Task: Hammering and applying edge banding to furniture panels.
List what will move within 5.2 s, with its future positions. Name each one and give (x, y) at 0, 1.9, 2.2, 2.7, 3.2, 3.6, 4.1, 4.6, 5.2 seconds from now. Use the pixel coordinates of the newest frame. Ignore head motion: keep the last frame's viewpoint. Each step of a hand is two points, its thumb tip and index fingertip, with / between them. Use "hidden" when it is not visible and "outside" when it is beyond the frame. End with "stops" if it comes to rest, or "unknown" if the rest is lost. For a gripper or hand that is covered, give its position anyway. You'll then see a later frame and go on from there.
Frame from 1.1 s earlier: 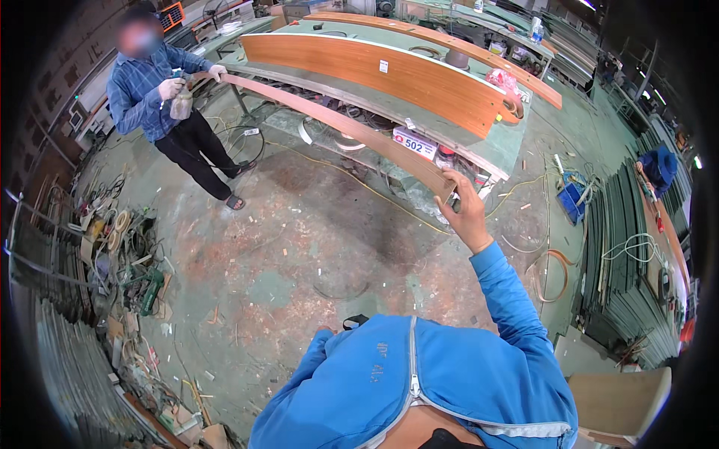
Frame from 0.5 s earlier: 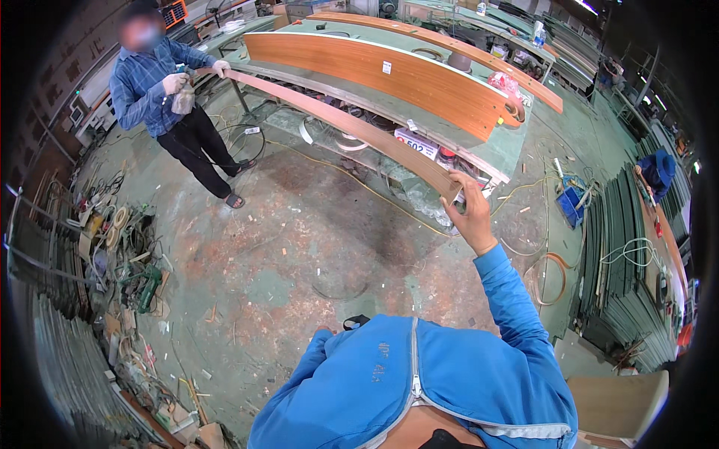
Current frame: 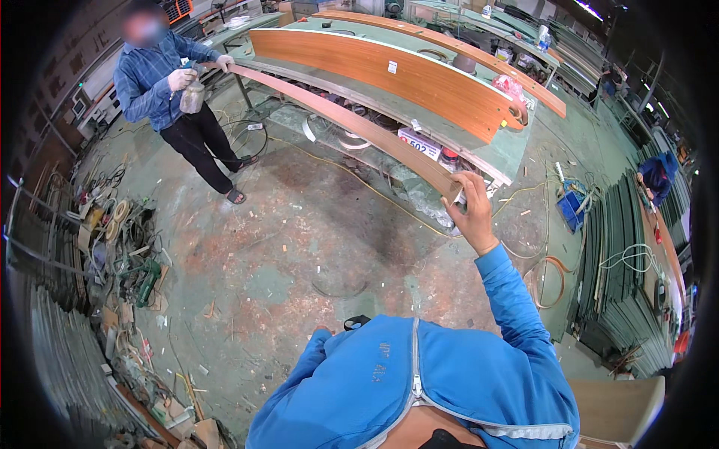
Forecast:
right hand: (447, 201)/(456, 175) (441, 191)/(449, 167) (443, 191)/(451, 168) (447, 188)/(456, 166) (449, 192)/(458, 168) (447, 192)/(456, 168) (445, 190)/(454, 166) (442, 187)/(450, 163) (438, 183)/(446, 160)

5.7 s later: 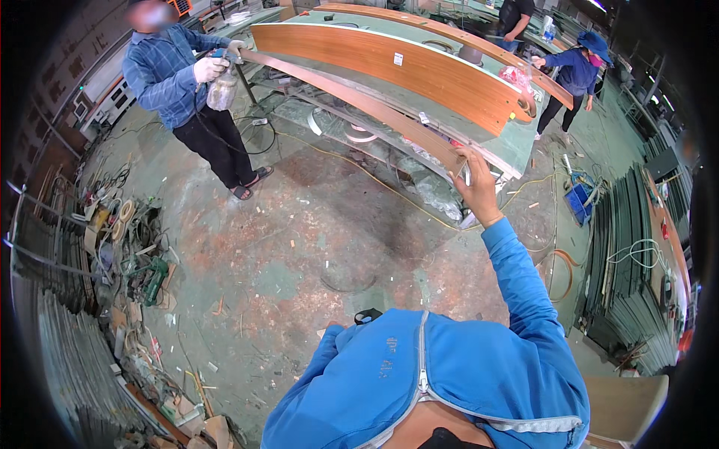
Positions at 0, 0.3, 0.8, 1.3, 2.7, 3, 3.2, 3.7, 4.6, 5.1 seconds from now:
long wood-grain edge banding strip: (347, 94) (349, 95) (348, 97) (354, 101) (348, 95) (340, 91) (342, 89) (337, 94) (329, 103) (334, 106)
left hand: (351, 325)/(342, 324) (351, 327)/(342, 326) (352, 320)/(341, 320) (356, 318)/(346, 318) (343, 327)/(337, 325) (346, 297)/(347, 297) (354, 299)/(354, 296) (393, 206)/(404, 207) (401, 154)/(407, 150) (410, 155)/(406, 154)
right hand: (451, 175)/(460, 152) (446, 171)/(453, 149) (444, 172)/(451, 151) (445, 172)/(453, 149) (430, 159)/(439, 139) (423, 156)/(432, 135) (426, 155)/(434, 135) (417, 157)/(425, 136) (409, 168)/(418, 147) (416, 171)/(429, 150)

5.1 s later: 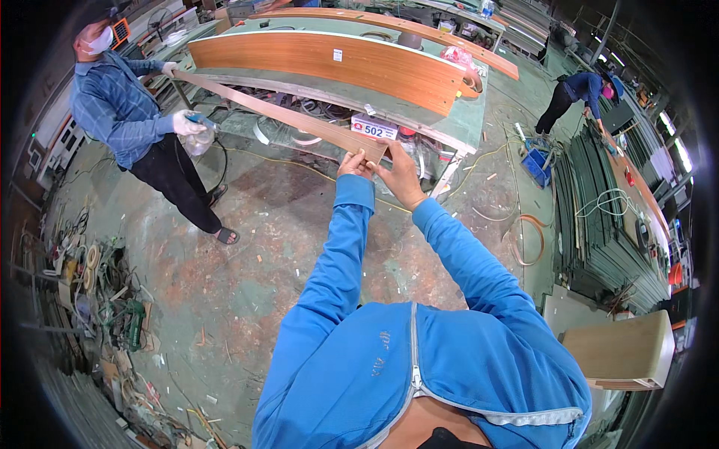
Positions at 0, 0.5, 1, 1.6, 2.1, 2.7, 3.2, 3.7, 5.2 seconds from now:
long wood-grain edge banding strip: (277, 112) (252, 118) (241, 104) (237, 108) (232, 106) (245, 87) (247, 72) (271, 67) (275, 65)
left hand: (361, 150)/(357, 149) (329, 142)/(327, 142) (316, 125)/(315, 125) (319, 124)/(317, 125) (318, 122)/(318, 122) (317, 196)/(324, 191) (286, 295)/(289, 292) (312, 296)/(313, 292) (336, 150)/(338, 147)
right hand: (371, 164)/(381, 141) (341, 154)/(346, 130) (326, 132)/(332, 110) (329, 130)/(336, 110) (326, 129)/(333, 108) (330, 98)/(340, 79) (342, 92)/(348, 76) (360, 87)/(368, 70) (357, 97)/(364, 81)

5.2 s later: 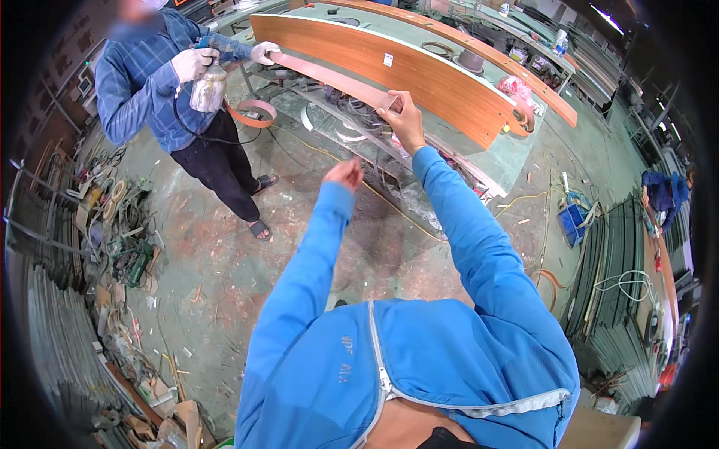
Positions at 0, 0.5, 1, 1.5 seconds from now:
long wood-grain edge banding strip: (298, 64) (291, 64) (290, 64) (280, 67)
left hand: (348, 162)/(353, 160) (370, 113)/(372, 112) (375, 112)/(372, 109) (368, 139)/(371, 141)
right hand: (379, 111)/(391, 96) (376, 118)/(385, 99) (393, 97)/(384, 110) (380, 97)/(374, 106)

